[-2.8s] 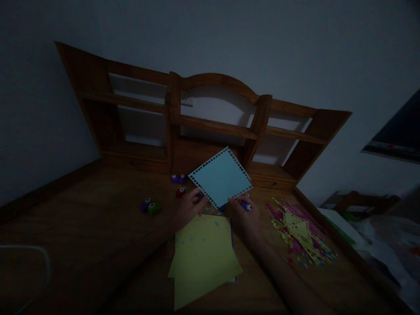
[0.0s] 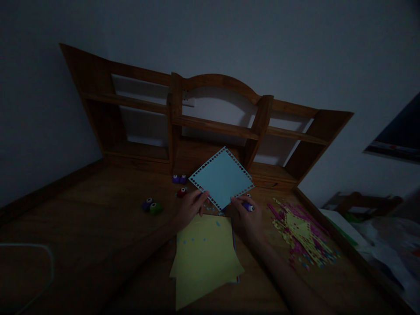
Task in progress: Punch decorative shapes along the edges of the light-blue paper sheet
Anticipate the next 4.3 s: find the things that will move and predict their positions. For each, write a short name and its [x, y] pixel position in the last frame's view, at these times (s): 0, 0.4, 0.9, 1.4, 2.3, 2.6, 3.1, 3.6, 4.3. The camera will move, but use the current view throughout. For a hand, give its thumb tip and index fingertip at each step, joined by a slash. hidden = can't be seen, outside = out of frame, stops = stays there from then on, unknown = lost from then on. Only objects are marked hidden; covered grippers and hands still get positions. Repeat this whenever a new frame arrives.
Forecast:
left hand: [208, 193]/[207, 202] [208, 194]/[207, 202] [211, 197]/[213, 193] [211, 196]/[212, 193] [210, 195]/[212, 196] stops

